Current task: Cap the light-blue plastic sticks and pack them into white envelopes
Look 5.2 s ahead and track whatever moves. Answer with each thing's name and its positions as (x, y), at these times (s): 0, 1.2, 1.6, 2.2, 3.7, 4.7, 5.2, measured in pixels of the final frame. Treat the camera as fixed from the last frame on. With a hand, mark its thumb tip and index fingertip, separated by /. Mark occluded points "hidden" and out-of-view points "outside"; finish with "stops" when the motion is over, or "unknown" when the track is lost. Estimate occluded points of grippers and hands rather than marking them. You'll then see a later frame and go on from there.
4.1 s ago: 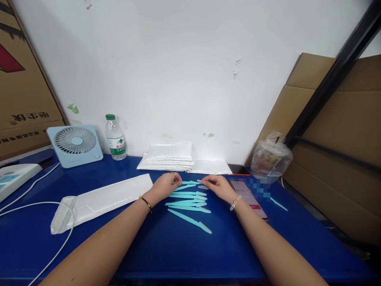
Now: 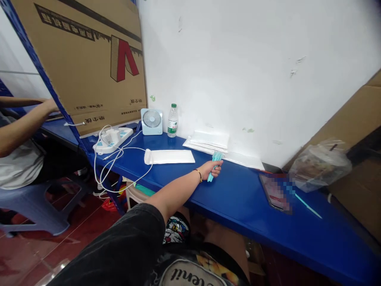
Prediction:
white padded envelope: (171, 156) (171, 156) (186, 146) (208, 130) (235, 160) (207, 163) (207, 151)
bunch of light-blue plastic sticks: (215, 165) (250, 196) (265, 188) (252, 181) (278, 152) hidden hidden
left hand: (223, 161)/(220, 165) (241, 211)/(246, 172) unknown

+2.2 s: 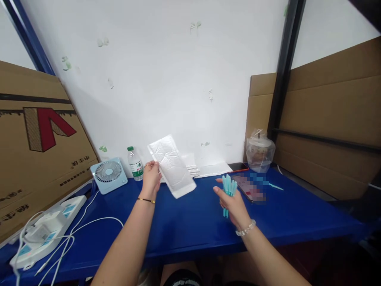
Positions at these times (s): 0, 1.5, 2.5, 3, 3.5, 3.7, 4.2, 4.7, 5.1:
white padded envelope: (172, 165) (203, 187) (179, 204) (175, 192) (171, 165) (170, 170) (174, 184) stops
white padded envelope: (213, 169) (213, 169) (213, 169) (213, 169) (213, 169) (213, 169) (204, 175) (200, 202) (211, 210)
bunch of light-blue plastic sticks: (228, 195) (227, 167) hidden hidden hidden hidden hidden hidden hidden
left hand: (161, 164)/(159, 164) (204, 198)/(198, 181) (182, 199)/(188, 185) (179, 189)/(182, 180) (161, 182)/(153, 174) (171, 186)/(163, 177) (177, 197)/(173, 185) (171, 191)/(163, 182) (158, 188)/(155, 183)
right hand: (216, 188)/(217, 182) (217, 157)/(212, 166) (181, 193)/(170, 171) (178, 179)/(186, 177) (189, 156)/(193, 160) (202, 167)/(201, 162) (213, 173)/(212, 176) (213, 197)/(212, 198) (195, 186)/(193, 185)

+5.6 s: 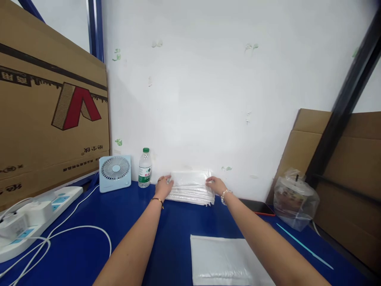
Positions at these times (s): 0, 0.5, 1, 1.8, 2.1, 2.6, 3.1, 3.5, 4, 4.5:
white padded envelope: (227, 261) (227, 261) (230, 263) (205, 211) (211, 194) (221, 178) (182, 152) (157, 217) stops
bunch of light-blue plastic sticks: hidden hidden hidden hidden hidden (257, 231) (247, 226) (237, 232) (238, 240) (238, 240)
left hand: (172, 181)/(170, 176) (165, 183)/(163, 181) (171, 181)/(160, 171) (193, 194)/(201, 185) (215, 176)/(209, 172) (230, 158)/(217, 154) (202, 156)/(190, 142) (194, 229)/(192, 203) (211, 222)/(208, 224) (204, 213)/(202, 216)
right hand: (209, 182)/(208, 181) (200, 187)/(199, 188) (254, 266)/(245, 243) (223, 219)/(221, 212) (229, 202)/(218, 205) (221, 205)/(218, 213) (225, 205)/(230, 219) (217, 213)/(220, 221) (217, 213)/(225, 221) (225, 210)/(224, 211)

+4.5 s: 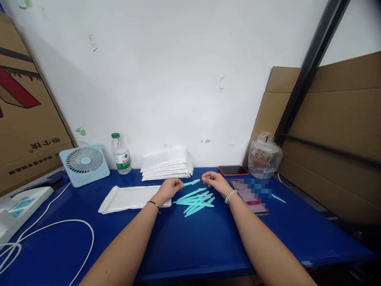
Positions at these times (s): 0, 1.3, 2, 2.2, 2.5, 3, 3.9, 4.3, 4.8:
left hand: (184, 185)/(183, 188) (187, 186)/(186, 189) (188, 190)/(187, 186) (194, 197)/(192, 197) (188, 190)/(186, 192) (196, 200)/(193, 200) (186, 191)/(186, 190) (194, 198)/(192, 198) (195, 199)/(193, 201)
right hand: (202, 180)/(202, 180) (203, 188)/(203, 187) (205, 197)/(205, 194) (205, 198)/(206, 197) (207, 189)/(209, 189) (202, 200)/(202, 198) (207, 188)/(206, 187) (209, 206)/(207, 201) (207, 199)/(208, 196)

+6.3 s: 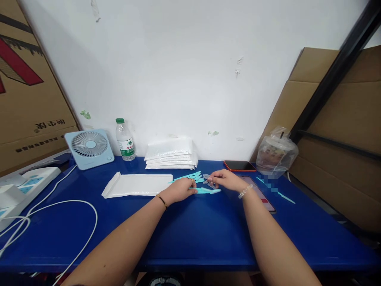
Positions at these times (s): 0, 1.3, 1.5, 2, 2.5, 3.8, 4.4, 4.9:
light-blue plastic stick: hidden hidden (192, 172) (194, 175) (195, 174) (194, 203) stops
small clear plastic cap: hidden (210, 166) (208, 165) (200, 169) (200, 172) hidden hidden hidden
small clear plastic cap: hidden hidden hidden hidden hidden (205, 175) (207, 166) (206, 165)
left hand: (198, 194)/(195, 194) (188, 176)/(187, 176) (190, 174)/(193, 172) (193, 176)/(196, 175) (193, 175)/(196, 174) (188, 186)/(189, 186) (192, 177)/(192, 177) (193, 178)/(193, 178)
right hand: (209, 180)/(209, 184) (211, 167)/(208, 167) (208, 166)/(206, 166) (204, 171)/(201, 168) (202, 172)/(199, 170) (208, 175)/(206, 175) (209, 166)/(210, 165) (207, 167)/(206, 167)

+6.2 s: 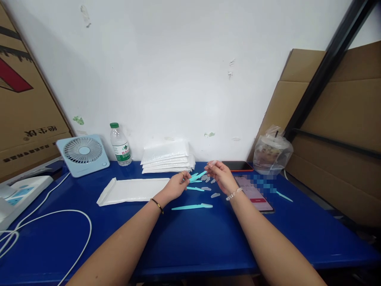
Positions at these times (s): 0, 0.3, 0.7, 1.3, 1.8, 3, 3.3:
light-blue plastic stick: (196, 176) (200, 188) (200, 188) (193, 175) (194, 176) (193, 198) (193, 198)
small clear plastic cap: (210, 164) (214, 164) (211, 164) (205, 167) (204, 171) hidden hidden
left hand: (190, 181)/(191, 181) (196, 190)/(197, 190) (196, 189)/(198, 190) (191, 176)/(192, 182) (191, 177)/(192, 183) (189, 178)/(190, 178) (190, 179)/(191, 179)
right hand: (210, 165)/(208, 165) (212, 163)/(209, 166) (212, 162)/(208, 164) (210, 168)/(206, 166) (206, 172)/(204, 170) (209, 168)/(211, 167) (209, 165)/(210, 166)

